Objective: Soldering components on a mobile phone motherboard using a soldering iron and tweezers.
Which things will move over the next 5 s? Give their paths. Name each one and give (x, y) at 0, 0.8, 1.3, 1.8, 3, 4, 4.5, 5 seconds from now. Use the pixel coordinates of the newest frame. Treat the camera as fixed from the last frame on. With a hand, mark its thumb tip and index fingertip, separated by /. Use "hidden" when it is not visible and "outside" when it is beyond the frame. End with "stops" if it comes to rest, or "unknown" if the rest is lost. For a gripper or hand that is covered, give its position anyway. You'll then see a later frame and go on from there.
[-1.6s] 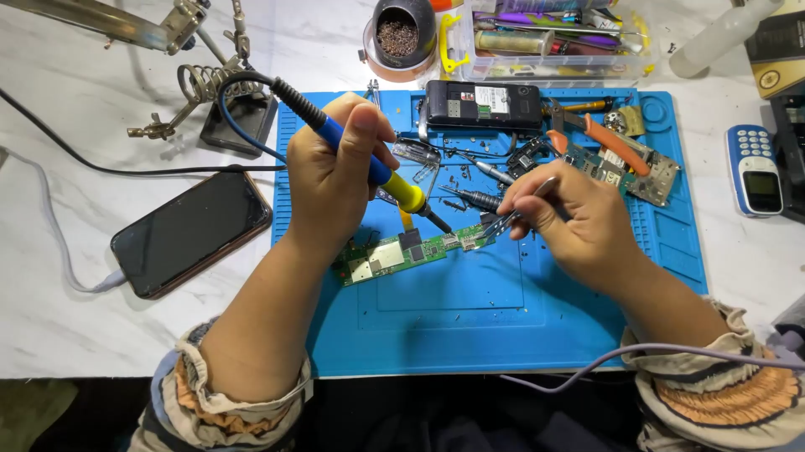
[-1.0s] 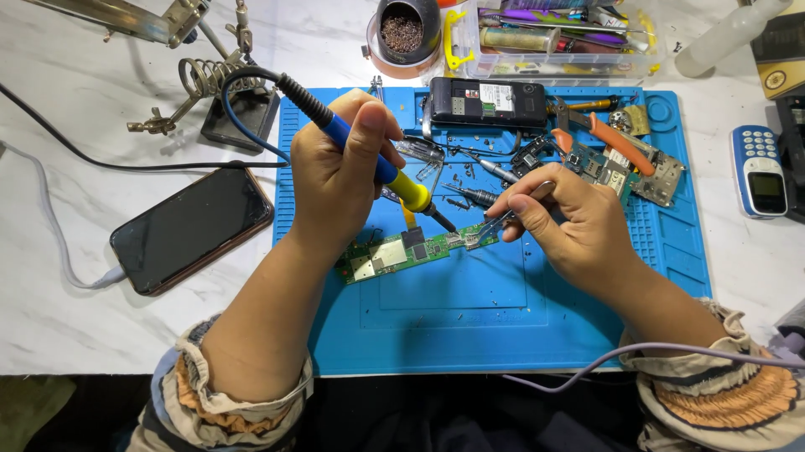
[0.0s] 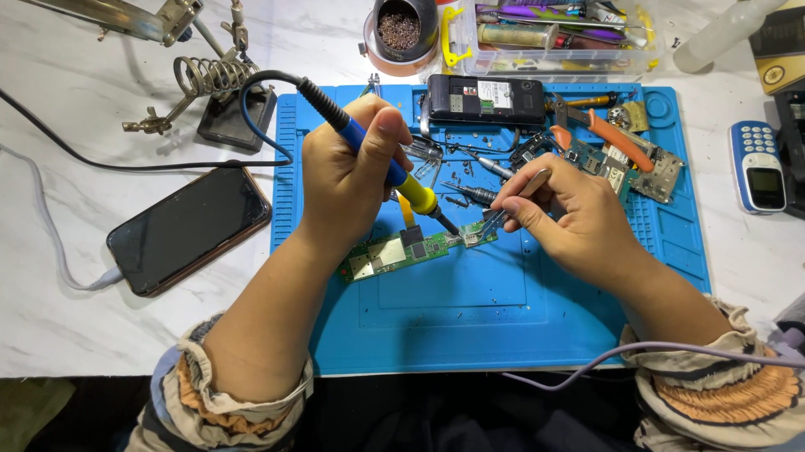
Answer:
metal tweezers: (507, 210) (507, 214) (508, 214) (506, 216) (504, 224) (507, 217) (510, 217) (513, 228)
right hand: (507, 197)/(505, 198) (502, 205)/(504, 206) (504, 205)/(505, 209) (498, 208)/(499, 212) (495, 222)/(497, 222) (507, 209)/(513, 210) (511, 209)/(519, 208) (509, 228)/(526, 225)

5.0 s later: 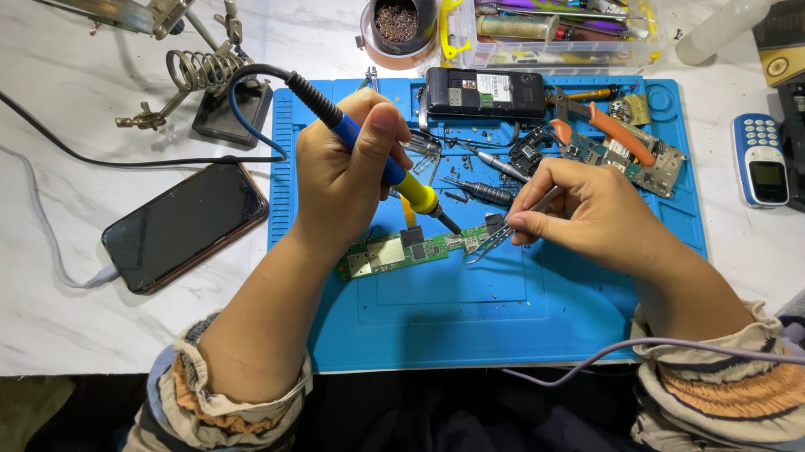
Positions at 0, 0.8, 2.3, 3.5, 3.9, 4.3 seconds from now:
metal tweezers: (513, 223) (515, 214) (520, 210) (563, 178) (524, 216) (530, 225)
left hand: (381, 114)/(403, 147) (381, 115)/(403, 149) (372, 110)/(396, 144) (363, 107)/(392, 144) (370, 107)/(400, 144) (376, 107)/(397, 142)
right hand: (510, 223)/(526, 220) (518, 197)/(534, 204) (534, 207)/(527, 207) (631, 160)/(621, 152) (514, 221)/(505, 214) (527, 237)/(523, 231)

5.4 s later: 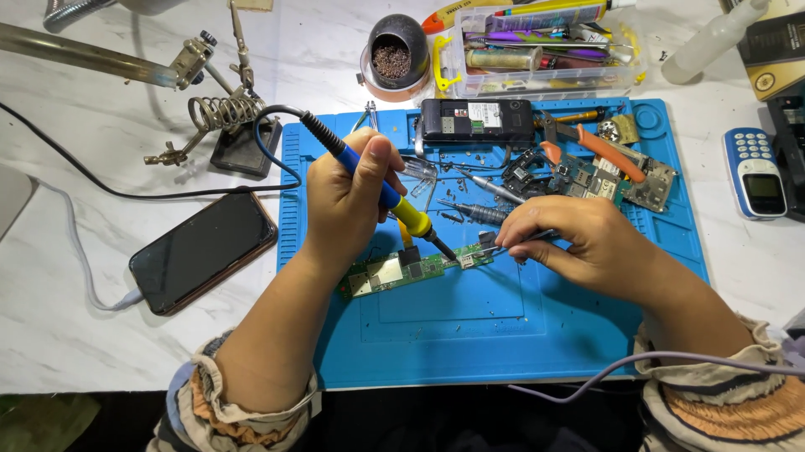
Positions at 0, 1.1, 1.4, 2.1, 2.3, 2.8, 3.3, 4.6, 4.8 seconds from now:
left hand: (376, 144)/(397, 175) (378, 144)/(398, 177) (375, 143)/(396, 174) (377, 144)/(397, 177) (374, 141)/(397, 175) (365, 140)/(388, 170) (359, 140)/(387, 167) (368, 136)/(392, 167) (364, 135)/(389, 165)

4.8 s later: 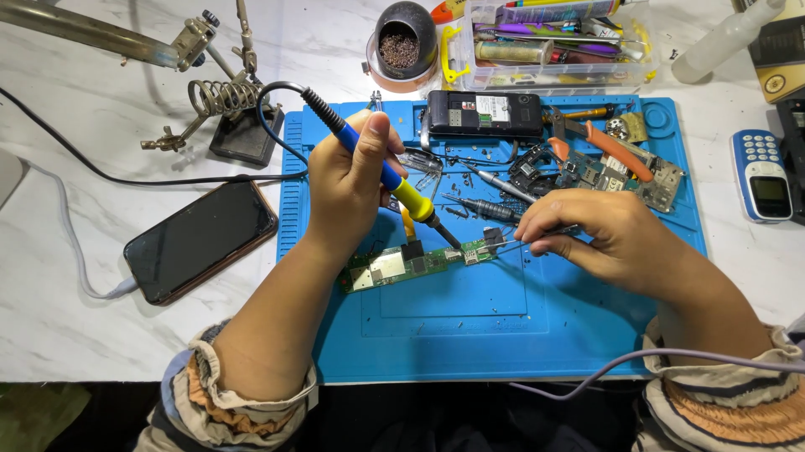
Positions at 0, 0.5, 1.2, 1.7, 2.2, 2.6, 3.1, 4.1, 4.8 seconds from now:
metal tweezers: (532, 237) (530, 238) (530, 237) (530, 238) (520, 226) (516, 230) (518, 230) (513, 221) (518, 221)
right hand: (534, 252)/(526, 244) (532, 252)/(522, 243) (532, 253)/(523, 241) (532, 252)/(525, 243) (522, 221)/(518, 230) (516, 225)/(513, 235) (517, 226)/(512, 235) (516, 218)/(517, 228) (522, 218)/(520, 227)

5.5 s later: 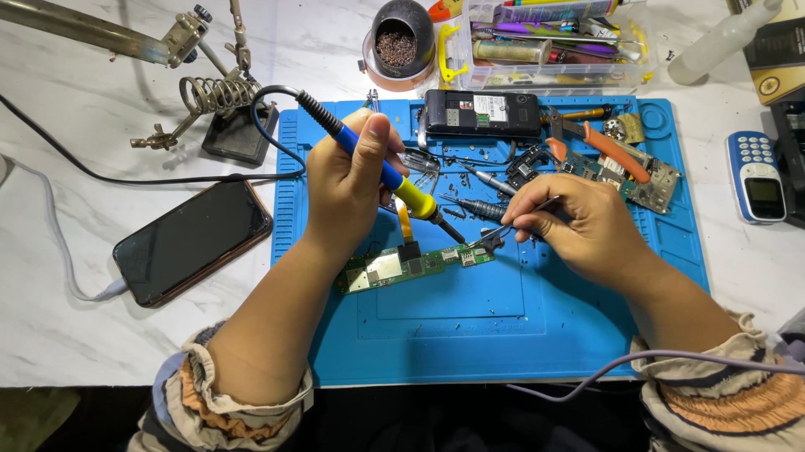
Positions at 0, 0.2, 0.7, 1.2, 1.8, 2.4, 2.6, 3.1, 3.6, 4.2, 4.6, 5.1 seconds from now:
blue and yellow soldering iron: (384, 171) (383, 170) (377, 163) (376, 164) (373, 164) (349, 155) (346, 157) (336, 156) (341, 158) (342, 159) (344, 157) (350, 160)
metal tweezers: (514, 222) (511, 220) (516, 220) (518, 217) (523, 216) (527, 240) (533, 242) (511, 250) (511, 255) (516, 249) (510, 252) (524, 266)
left hand: (370, 122)/(401, 156) (370, 120)/(398, 157) (360, 112)/(392, 147) (356, 110)/(389, 145) (351, 107)/(387, 142) (317, 97)/(361, 132) (314, 97)/(362, 136) (303, 101)/(357, 137) (311, 103)/(363, 136) (309, 106)/(362, 139) (321, 102)/(362, 138) (327, 104)/(371, 139)
right hand: (511, 215)/(514, 225) (508, 214)/(512, 225) (516, 213)/(520, 221) (527, 209)/(521, 222) (531, 206)/(526, 213) (535, 233)/(558, 240) (555, 238)/(541, 222) (519, 252)/(535, 264) (528, 253)/(532, 260) (532, 248)/(535, 255) (527, 254)/(529, 252) (540, 276)/(520, 259)

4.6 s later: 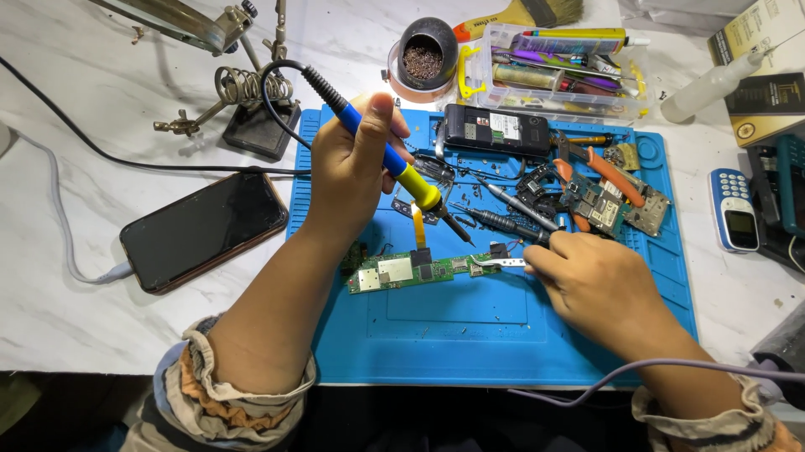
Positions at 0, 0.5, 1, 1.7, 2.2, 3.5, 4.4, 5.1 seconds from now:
blue and yellow soldering iron: (389, 156) (394, 159) (395, 158) (393, 171) (395, 171) (400, 165) (410, 167) (408, 163)
metal tweezers: (519, 262) (538, 275) (576, 226) (535, 245) (531, 254) (521, 254) (527, 239) (528, 238)
left hand: (380, 101)/(404, 140) (385, 104)/(411, 142) (387, 107)/(411, 142) (403, 137)/(409, 170) (406, 138)/(410, 173) (410, 122)/(419, 160) (414, 121)/(425, 156) (415, 109)/(410, 148)
right hand: (536, 265)/(538, 263) (552, 286)/(535, 268) (595, 215)/(593, 214) (540, 231)/(541, 234) (532, 243)/(533, 241) (523, 251)/(519, 246) (530, 235)/(534, 236) (527, 234)/(534, 233)

